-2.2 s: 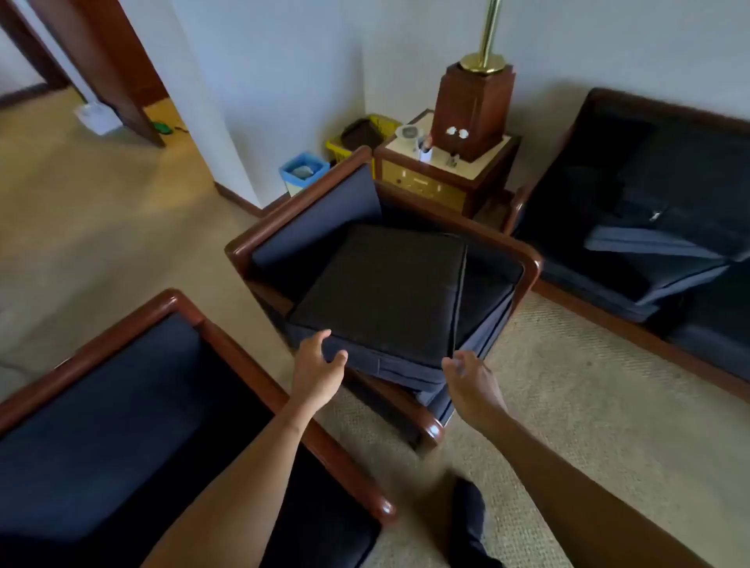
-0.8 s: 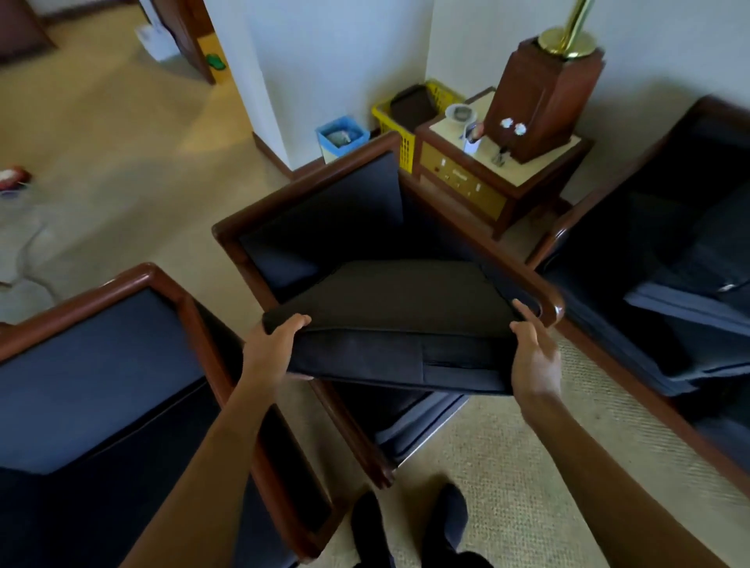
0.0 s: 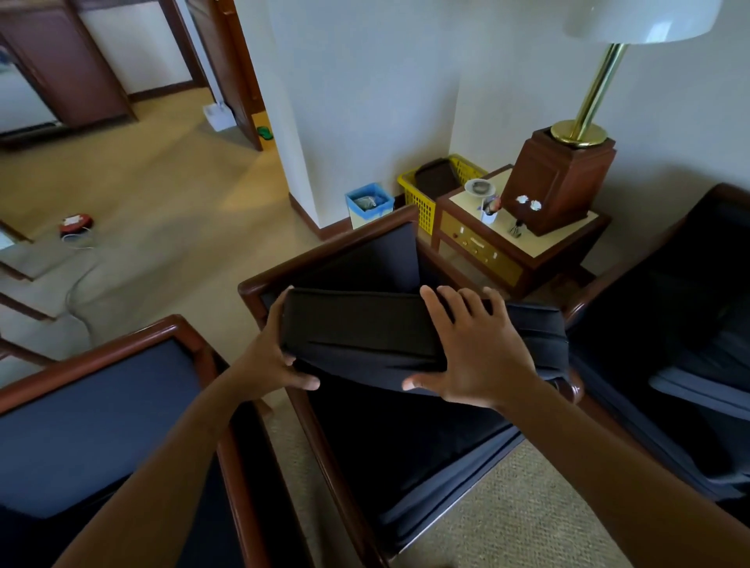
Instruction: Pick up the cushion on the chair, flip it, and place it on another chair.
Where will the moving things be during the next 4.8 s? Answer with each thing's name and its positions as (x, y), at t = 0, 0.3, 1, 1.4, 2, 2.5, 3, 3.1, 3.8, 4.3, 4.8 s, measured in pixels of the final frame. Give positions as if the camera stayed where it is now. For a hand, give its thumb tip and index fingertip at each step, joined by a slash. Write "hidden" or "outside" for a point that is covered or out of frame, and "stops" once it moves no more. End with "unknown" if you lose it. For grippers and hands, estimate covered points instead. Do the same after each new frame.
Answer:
dark navy back cushion: (416, 345) (424, 350) (448, 341) (430, 378) (425, 380) (414, 390) (341, 387) (293, 409) outside (14, 427) (61, 411)
left hand: (319, 389)/(301, 296) (342, 375)/(338, 334) (492, 314)/(485, 234) (523, 392)/(513, 329) (317, 306)/(294, 299) (284, 324)/(278, 323) (113, 341)/(129, 335) (31, 382)/(42, 369) outside outside outside
right hand: (403, 377)/(431, 287) (419, 364)/(450, 301) (553, 343)/(584, 299) (564, 367)/(570, 351) (560, 370)/(574, 344) (568, 386)/(566, 373) (576, 343)/(567, 314) (515, 341)/(507, 311) outside/(32, 370) (98, 330)/(115, 334) (112, 319)/(119, 316)

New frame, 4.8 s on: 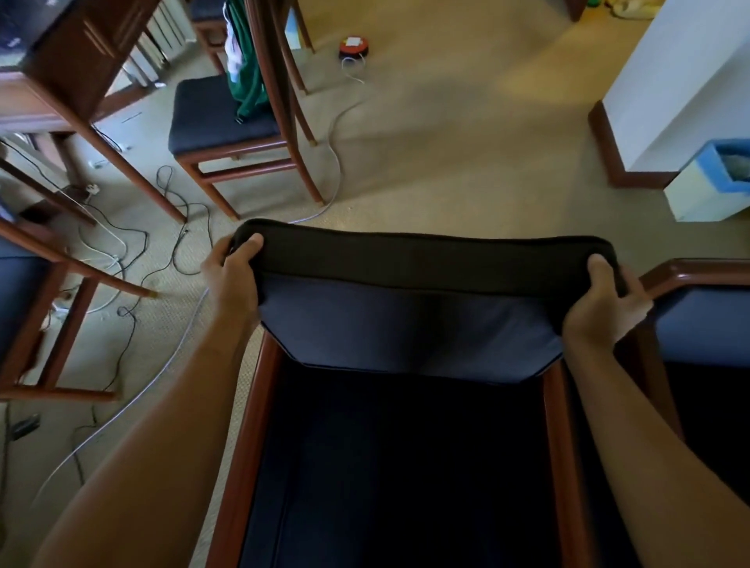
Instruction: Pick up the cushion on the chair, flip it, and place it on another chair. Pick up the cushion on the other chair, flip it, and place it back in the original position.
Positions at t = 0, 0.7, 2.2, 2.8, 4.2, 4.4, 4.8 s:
dark navy back cushion: (420, 305) (406, 335) (426, 354) stops
left hand: (262, 240)/(260, 238) (278, 278)/(273, 270) outside outside outside outside outside
right hand: (598, 260)/(591, 254) (541, 292)/(547, 278) outside outside outside outside outside

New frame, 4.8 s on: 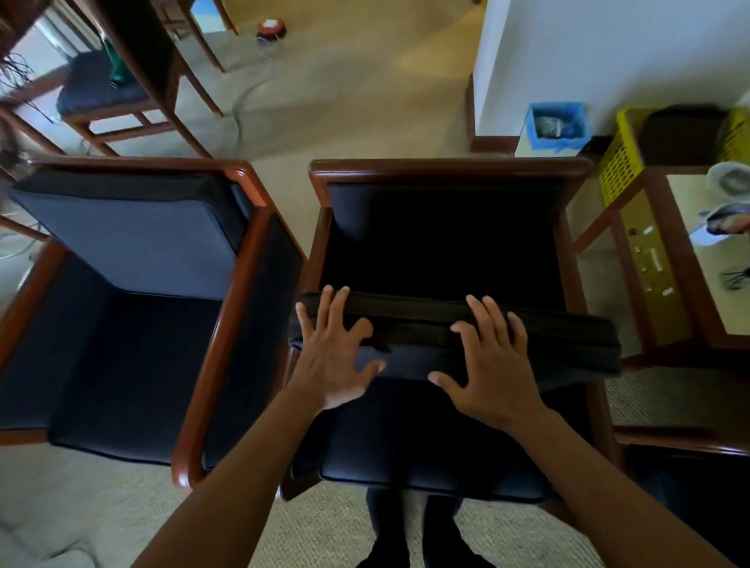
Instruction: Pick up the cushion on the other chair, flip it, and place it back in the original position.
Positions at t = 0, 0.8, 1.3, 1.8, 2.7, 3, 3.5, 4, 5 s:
dark navy back cushion: (451, 342) (441, 347) (444, 327) (455, 344) (444, 350) (480, 357) (488, 355) (465, 375) (444, 324)
left hand: (376, 362)/(365, 339) (330, 356)/(318, 305) (464, 288)/(441, 187) (470, 353)/(487, 254) (355, 349)/(337, 277) (412, 317)/(379, 253) (594, 311)/(559, 194) (565, 385)/(555, 317) (322, 279)/(303, 271)
right hand: (435, 375)/(457, 330) (418, 359)/(449, 313) (501, 362)/(552, 296) (511, 357)/(558, 265) (413, 348)/(443, 277) (480, 349)/(519, 268) (580, 354)/(628, 264) (623, 347)/(603, 314) (588, 291)/(594, 276)

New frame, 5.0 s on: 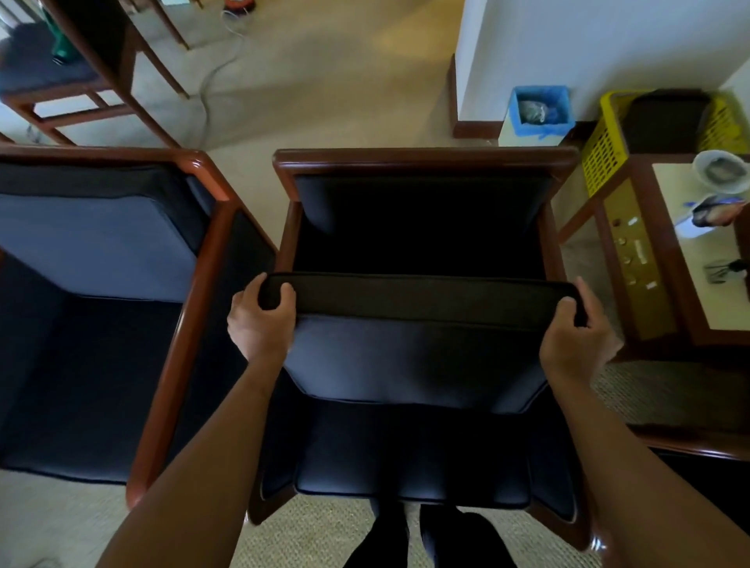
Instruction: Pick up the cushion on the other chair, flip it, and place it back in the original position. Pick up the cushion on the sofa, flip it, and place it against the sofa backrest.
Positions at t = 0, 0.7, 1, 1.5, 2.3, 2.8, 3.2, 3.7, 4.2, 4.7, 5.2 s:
dark navy back cushion: (420, 340) (432, 207) (428, 208) (422, 219) (427, 255) (427, 255) hidden hidden hidden hidden hidden
left hand: (286, 286)/(265, 277) (285, 179)/(267, 183) (303, 180)/(293, 183) (307, 192)/(295, 190) (676, 320)/(674, 275) outside outside outside outside outside unknown
right hand: (576, 298)/(582, 280) (573, 171)/(585, 156) (537, 178)/(557, 167) (536, 182)/(544, 180) outside outside outside outside outside unknown

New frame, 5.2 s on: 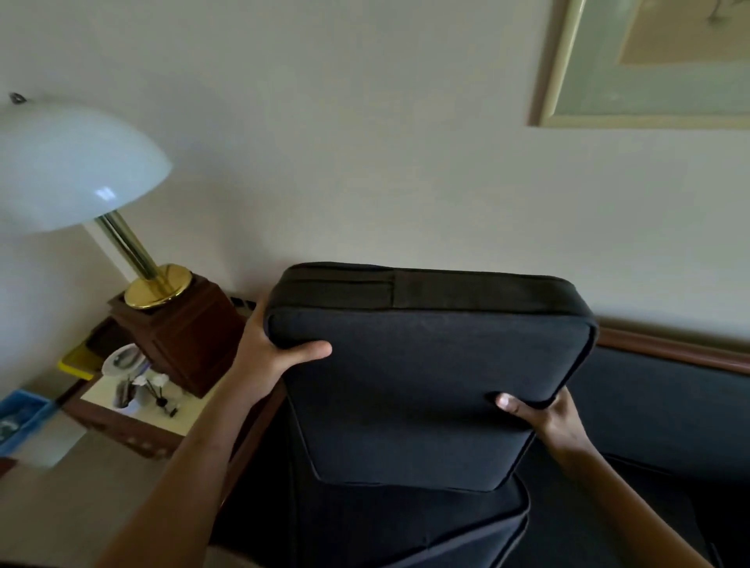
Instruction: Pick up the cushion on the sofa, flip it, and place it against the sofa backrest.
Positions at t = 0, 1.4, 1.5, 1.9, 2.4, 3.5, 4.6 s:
dark navy back cushion: (422, 375) (430, 408) (432, 409) (419, 403) (467, 426) outside outside
left hand: (332, 353)/(305, 290) (285, 355)/(283, 343) (289, 351)/(287, 341) (289, 342)/(295, 333) (331, 331)/(338, 324) outside outside
right hand: (494, 405)/(513, 373) (371, 384)/(383, 338) (427, 365)/(441, 334) (575, 350)/(573, 341) (700, 443)/(687, 433) outside outside

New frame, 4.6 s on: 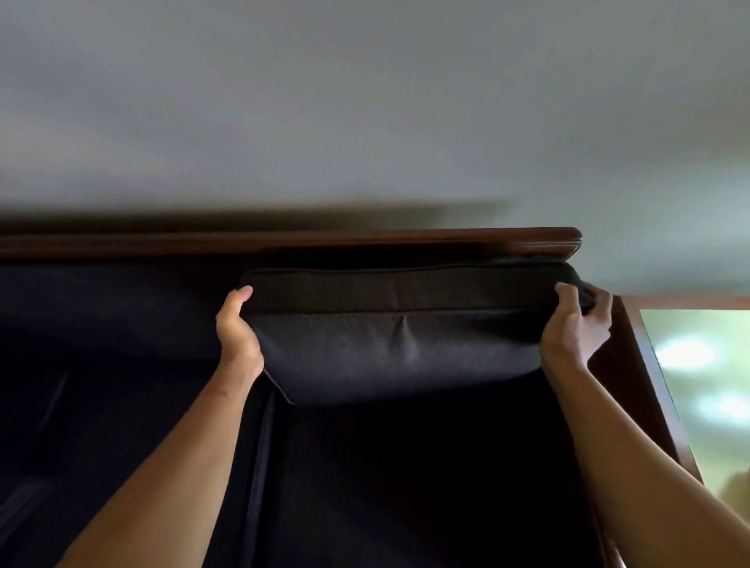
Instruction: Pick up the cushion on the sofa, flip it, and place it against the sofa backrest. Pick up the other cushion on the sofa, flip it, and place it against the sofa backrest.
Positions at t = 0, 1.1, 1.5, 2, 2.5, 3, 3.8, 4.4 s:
dark navy back cushion: (410, 334) (434, 303) stops
left hand: (246, 285)/(242, 283) (231, 337)/(223, 314) outside outside outside outside outside outside
right hand: (567, 285)/(574, 284) (383, 339)/(403, 303) outside/(9, 445) outside outside outside outside outside

